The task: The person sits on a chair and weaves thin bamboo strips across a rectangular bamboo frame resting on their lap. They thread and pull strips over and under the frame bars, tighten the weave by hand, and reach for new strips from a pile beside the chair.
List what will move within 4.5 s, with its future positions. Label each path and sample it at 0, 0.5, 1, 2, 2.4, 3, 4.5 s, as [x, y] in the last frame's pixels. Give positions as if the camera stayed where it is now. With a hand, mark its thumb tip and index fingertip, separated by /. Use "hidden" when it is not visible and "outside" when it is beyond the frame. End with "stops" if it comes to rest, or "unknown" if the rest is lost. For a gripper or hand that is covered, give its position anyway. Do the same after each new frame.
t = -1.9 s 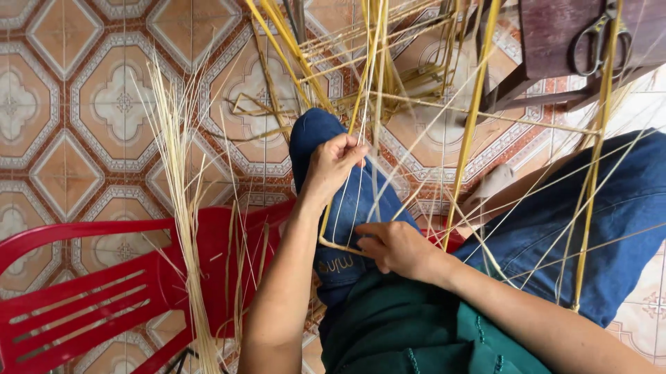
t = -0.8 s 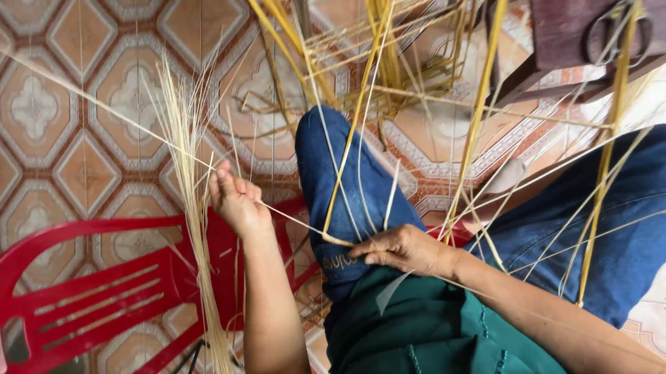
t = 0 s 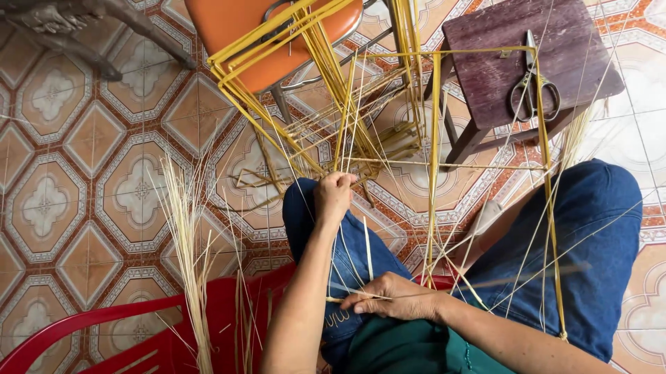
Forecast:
rectangular bamboo frame with attached strips: [434, 164] [427, 165] [423, 155] [426, 159] [423, 161] [422, 158] [422, 152]
thin pale bamboo strip: [347, 171] [342, 167] [303, 206] [301, 193] [291, 187] [291, 187] [256, 202]
left hand: [347, 175]/[354, 177] [344, 175]/[350, 177] [316, 261]/[311, 246] [328, 251]/[325, 255] [328, 256]/[321, 257] [334, 255]/[324, 257] [329, 261]/[330, 263]
right hand: [356, 311]/[344, 308] [354, 308]/[342, 305] [350, 279]/[343, 280] [362, 285]/[374, 285] [335, 293]/[333, 287] [370, 196]/[365, 202] [435, 219]/[435, 237]

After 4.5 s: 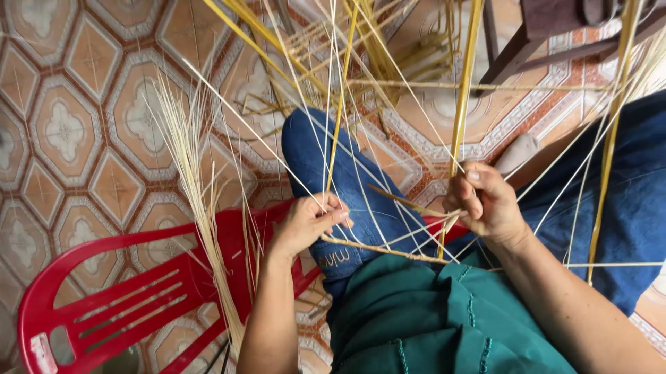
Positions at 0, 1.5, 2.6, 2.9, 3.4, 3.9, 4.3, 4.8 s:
rectangular bamboo frame with attached strips: [464, 86] [465, 81] [456, 92] [456, 93] [460, 80] [459, 84] [458, 76] [451, 66]
thin pale bamboo strip: [265, 145] [265, 143] [302, 126] [294, 121] [295, 144] [330, 157] [332, 139] [304, 129]
left hand: [345, 211]/[346, 214] [351, 218]/[349, 223] [354, 214]/[354, 223] [354, 216]/[353, 224] [354, 208]/[351, 213] [362, 217]/[358, 221] [374, 222]/[364, 214] [350, 190]/[356, 185]
right hand: [471, 171]/[468, 192] [459, 183]/[457, 211] [390, 96]/[385, 119] [391, 99]/[384, 121] [435, 197]/[427, 220] [453, 175]/[447, 206] [356, 137]/[368, 155] [522, 151]/[517, 137]

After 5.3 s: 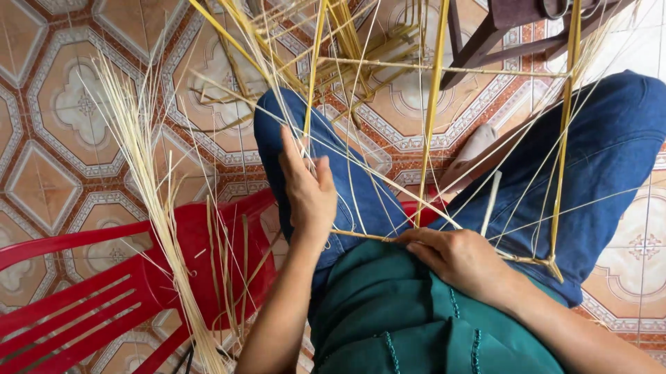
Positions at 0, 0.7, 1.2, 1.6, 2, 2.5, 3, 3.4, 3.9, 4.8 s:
rectangular bamboo frame with attached strips: [436, 69] [435, 86] [441, 69] [435, 83] [439, 74] [437, 77] [432, 89] [430, 81] [438, 74] [437, 77]
thin pale bamboo strip: [286, 109] [318, 112] [253, 157] [253, 157] [253, 157] [253, 157] [253, 157] [253, 157] [253, 157] [301, 134]
left hand: [322, 159]/[294, 129] [339, 199]/[322, 184] [364, 217]/[351, 201] [360, 220]/[362, 207] [365, 230]/[358, 220] [350, 213]/[346, 200] [364, 215]/[359, 216] [380, 222]/[369, 216] [305, 204]/[278, 188] [334, 199]/[314, 171]
right hand: [411, 250]/[404, 235] [381, 222]/[380, 206] [387, 196]/[381, 181] [379, 208]/[373, 187] [393, 204]/[392, 194] [372, 216]/[372, 210] [372, 179]/[367, 179] [385, 151]/[378, 126] [586, 278]/[570, 273] [451, 230]/[467, 222]

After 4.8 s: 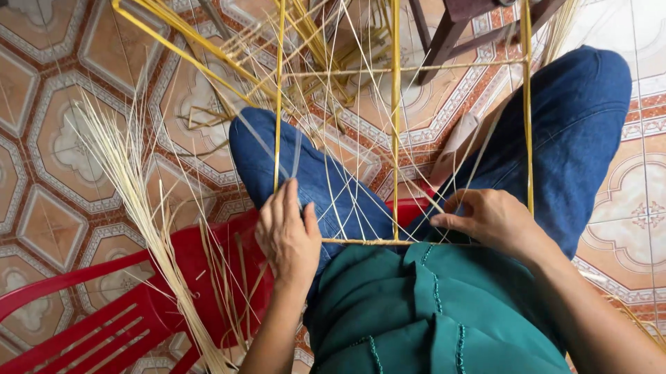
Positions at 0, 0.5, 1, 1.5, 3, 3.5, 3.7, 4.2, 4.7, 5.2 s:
rectangular bamboo frame with attached strips: [395, 70] [384, 65] [389, 70] [398, 67] [393, 70] [393, 74] [390, 74] [394, 79] [390, 86] [390, 86]
left hand: [313, 204]/[288, 179] [367, 235]/[366, 229] [378, 236]/[362, 237] [386, 194]/[383, 180] [361, 127]/[353, 120] [382, 105]/[371, 103] [373, 107]/[370, 105] [357, 117]/[371, 121] [368, 136]/[376, 141] [377, 157]/[383, 164]

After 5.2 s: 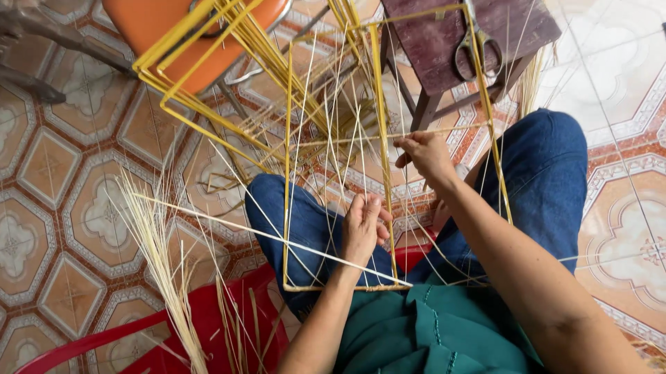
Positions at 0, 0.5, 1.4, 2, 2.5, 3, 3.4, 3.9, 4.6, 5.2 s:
rectangular bamboo frame with attached strips: [383, 136] [383, 134] [374, 126] [379, 130] [382, 122] [377, 120] [383, 124] [378, 132] [373, 120] [375, 123]
left hand: [375, 199]/[381, 204] [363, 196]/[377, 199] [339, 223]/[357, 227] [358, 215]/[373, 219] [365, 224]/[334, 190] [393, 261]/[395, 249] [413, 222]/[417, 225] [409, 225]/[412, 214] [376, 215]/[383, 214] [345, 199]/[350, 191]
right hand: [401, 137]/[395, 142] [413, 166]/[402, 174] [437, 226]/[432, 240] [395, 129]/[388, 142] [462, 133]/[466, 122] [513, 272]/[510, 260] [499, 260]/[504, 250] [426, 200]/[430, 183] [472, 229]/[468, 231] [453, 279]/[451, 275]

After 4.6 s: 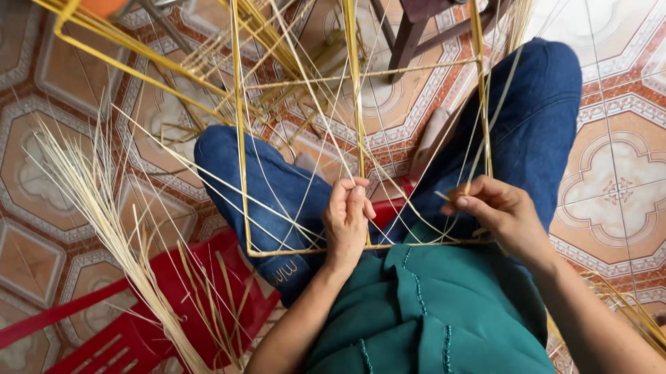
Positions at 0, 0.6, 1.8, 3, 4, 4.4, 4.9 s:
rectangular bamboo frame with attached strips: [355, 75] [357, 79] [356, 79] [350, 94] [355, 75] [357, 82] [360, 75]
left hand: [360, 186]/[367, 185] [324, 170]/[330, 160] [291, 144]/[284, 124] [361, 110]/[350, 83] [367, 68]/[343, 34] [390, 76]/[374, 44] [405, 70]/[394, 32]
right hand: [462, 199]/[457, 201] [441, 252]/[439, 247] [438, 254]/[430, 247] [437, 246]/[434, 244] [431, 237]/[426, 234] [425, 214]/[424, 214] [394, 189]/[395, 188]

